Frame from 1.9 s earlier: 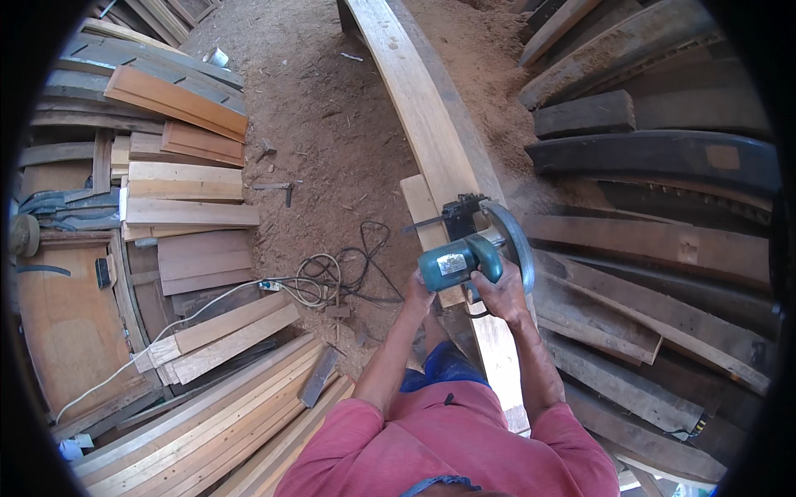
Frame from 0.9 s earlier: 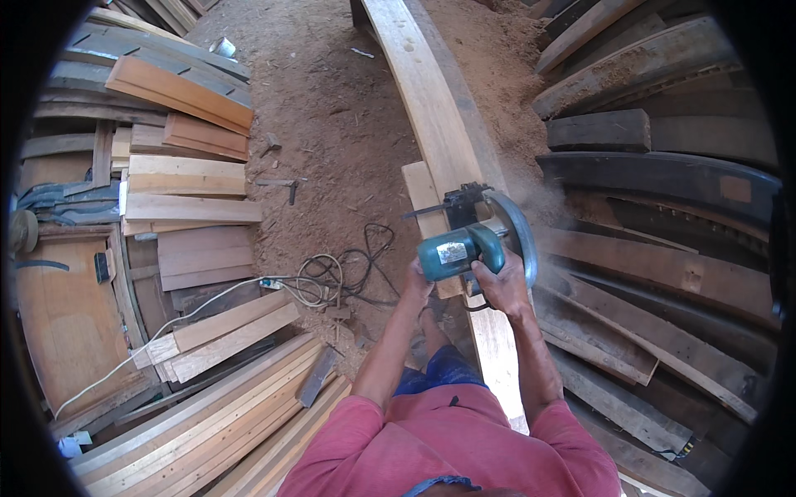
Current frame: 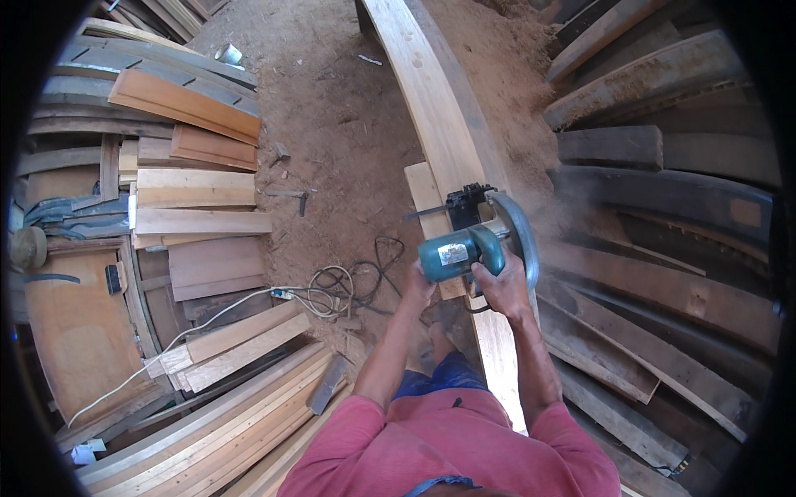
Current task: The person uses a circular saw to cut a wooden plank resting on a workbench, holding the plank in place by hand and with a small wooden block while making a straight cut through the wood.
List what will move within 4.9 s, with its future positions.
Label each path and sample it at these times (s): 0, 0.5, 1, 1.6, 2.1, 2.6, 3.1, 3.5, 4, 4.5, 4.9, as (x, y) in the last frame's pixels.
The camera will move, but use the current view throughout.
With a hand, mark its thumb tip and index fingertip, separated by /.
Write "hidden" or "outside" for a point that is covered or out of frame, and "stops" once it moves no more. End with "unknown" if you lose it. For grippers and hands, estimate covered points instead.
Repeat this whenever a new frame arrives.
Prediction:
teal circular saw: (479, 244) (472, 224) (464, 205) (459, 179) (455, 171) (449, 159) (447, 145) (439, 130) (433, 114) (427, 98) (421, 85)
small wooden guide block: (433, 224) (427, 208) (421, 195) (414, 174) (417, 166) (414, 159) (411, 155) (407, 144) (403, 131) (398, 121) (394, 110)
left hand: (435, 260)/(441, 255) (430, 248)/(435, 241) (435, 240)/(429, 224) (424, 215)/(422, 204) (418, 204)/(422, 199) (417, 198)/(420, 188) (410, 187)/(419, 181) (406, 176)/(414, 170) (406, 164)/(409, 158) (400, 150)/(406, 146) (398, 138)/(401, 134)
right hand: (477, 265)/(477, 253) (468, 245)/(472, 232) (461, 228)/(468, 221) (453, 202)/(458, 194) (451, 187)/(455, 182) (450, 176)/(453, 168) (446, 161)/(449, 152) (439, 147)/(442, 140) (432, 130)/(436, 122) (425, 110)/(430, 106) (420, 95)/(424, 94)

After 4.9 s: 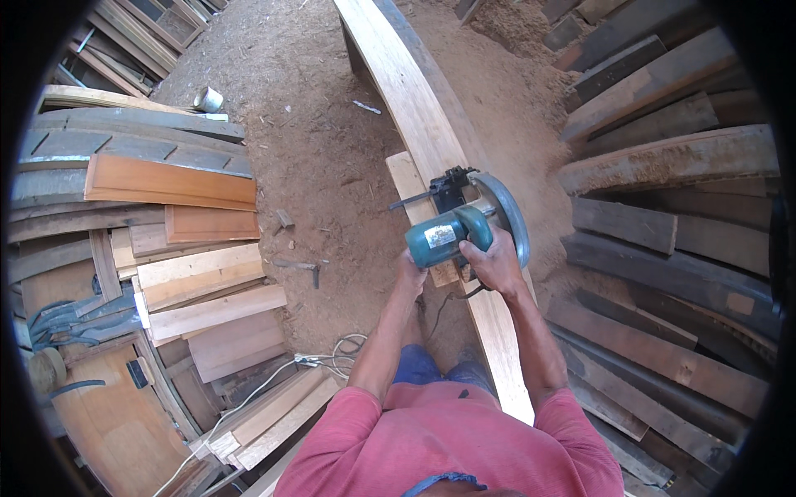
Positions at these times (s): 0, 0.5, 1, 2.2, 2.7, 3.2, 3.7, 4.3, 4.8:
teal circular saw: (465, 225) (459, 210) (452, 194) (440, 190) (438, 180) (435, 170) (429, 156) (420, 141) (416, 129)
small wooden guide block: (419, 212) (415, 202) (411, 190) (385, 177) (392, 179) (394, 170) (391, 162) (387, 153) (384, 145)
left hand: (426, 247)/(428, 240) (424, 238)/(426, 232) (422, 226)/(423, 219) (385, 215)/(394, 215) (400, 213)/(401, 205) (394, 196)/(404, 192) (391, 193)/(402, 191) (388, 185)/(397, 183) (387, 177)/(396, 175)
right hand: (465, 243)/(467, 235) (455, 232)/(462, 229) (452, 213)/(455, 206) (424, 207)/(437, 197) (429, 201)/(435, 187) (427, 190)/(435, 179) (422, 175)/(426, 165) (416, 158)/(421, 150) (411, 146)/(416, 138)

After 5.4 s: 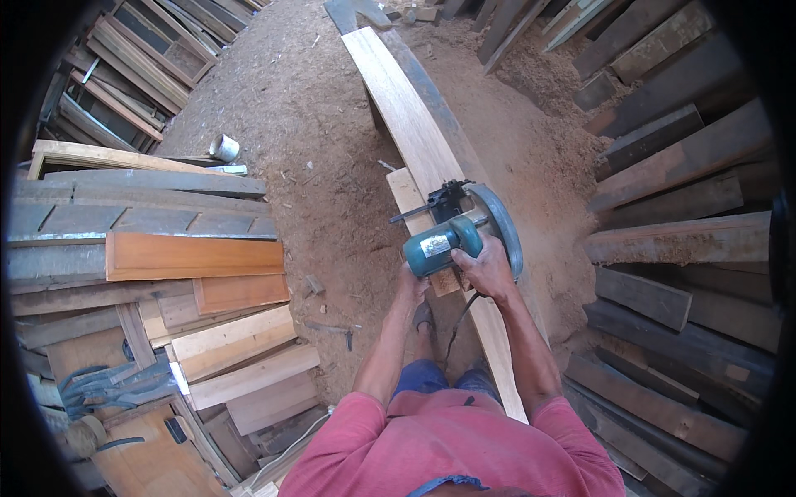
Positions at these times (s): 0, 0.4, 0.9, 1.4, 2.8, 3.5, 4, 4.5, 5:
teal circular saw: (460, 234) (459, 224) (453, 211) (445, 194) (431, 156) (427, 153) (418, 141) (412, 130) (406, 119)
small wooden guide block: (419, 225) (418, 218) (414, 208) (409, 197) (381, 154) (392, 162) (389, 154) (388, 149) (383, 138)
left hand: (422, 257)/(431, 254) (425, 254)/(430, 249) (413, 241)/(423, 239) (411, 228)/(419, 226) (388, 193)/(397, 196) (406, 204)/(406, 196) (404, 192)/(405, 187) (395, 187)/(400, 182) (396, 171)/(396, 172)
right hand: (456, 253)/(459, 242) (454, 243)/(457, 234) (449, 227)/(453, 217) (441, 211)/(444, 201) (414, 164)/(427, 160) (417, 163)/(425, 151) (413, 153)/(418, 142) (405, 143)/(410, 137) (401, 132)/(406, 127)

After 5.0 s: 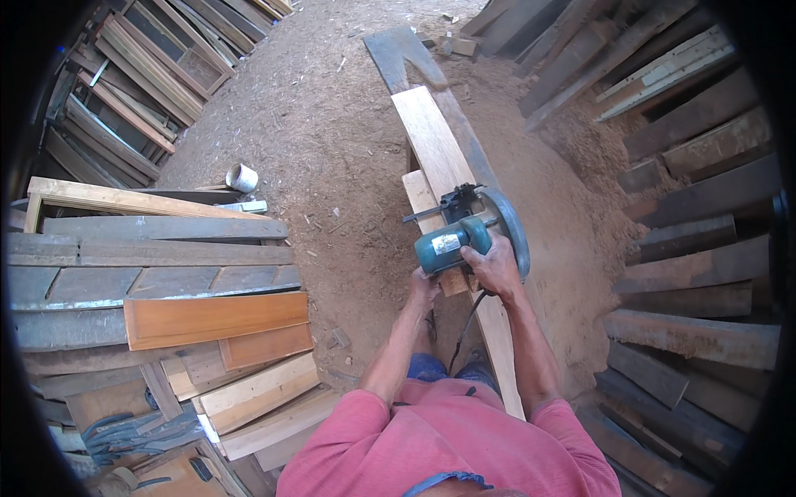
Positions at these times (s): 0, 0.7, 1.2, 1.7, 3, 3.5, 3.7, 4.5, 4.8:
teal circular saw: (470, 232) (461, 212) (455, 196) (447, 178) (440, 161) (435, 148) (431, 141) (422, 122) (420, 113)
small wooden guide block: (430, 225) (424, 209) (419, 198) (414, 184) (409, 173) (404, 160) (404, 161) (398, 142) (397, 138)
left hand: (444, 264)/(443, 264) (437, 255)/(438, 248) (433, 240)/(433, 232) (426, 226)/(427, 217) (421, 218)/(424, 212) (416, 200)/(417, 192) (414, 197)/(414, 191) (411, 179)/(412, 173) (411, 177)/(411, 171)
right hand: (465, 250)/(469, 239) (457, 228)/(460, 218) (450, 210)/(453, 201) (442, 190)/(445, 180) (437, 174)/(440, 164) (427, 157)/(432, 149) (426, 151)/(430, 143) (419, 133)/(421, 125) (415, 123)/(419, 121)

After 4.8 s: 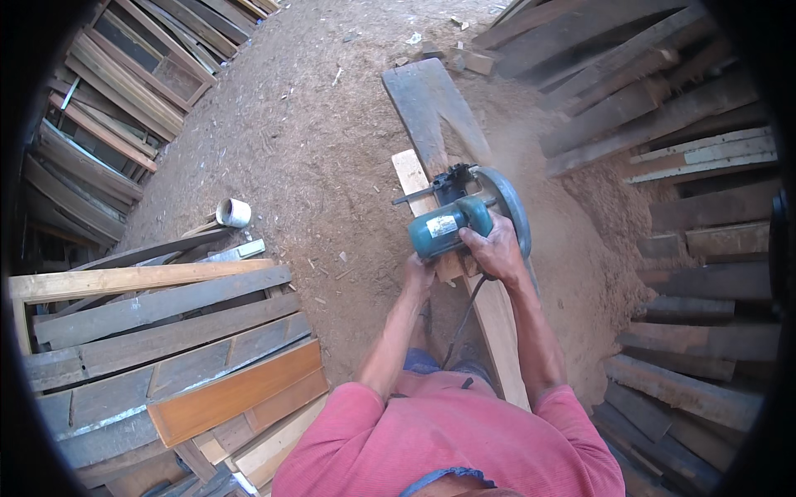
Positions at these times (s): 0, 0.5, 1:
teal circular saw: (468, 215) (460, 188) (455, 168)
small wooden guide block: (423, 206) (417, 187) (411, 167)
left hand: (440, 255)/(439, 247) (433, 237)/(434, 231) (427, 218)/(429, 211)
right hand: (464, 232)/(466, 223) (456, 201)/(458, 190) (451, 177)/(452, 166)

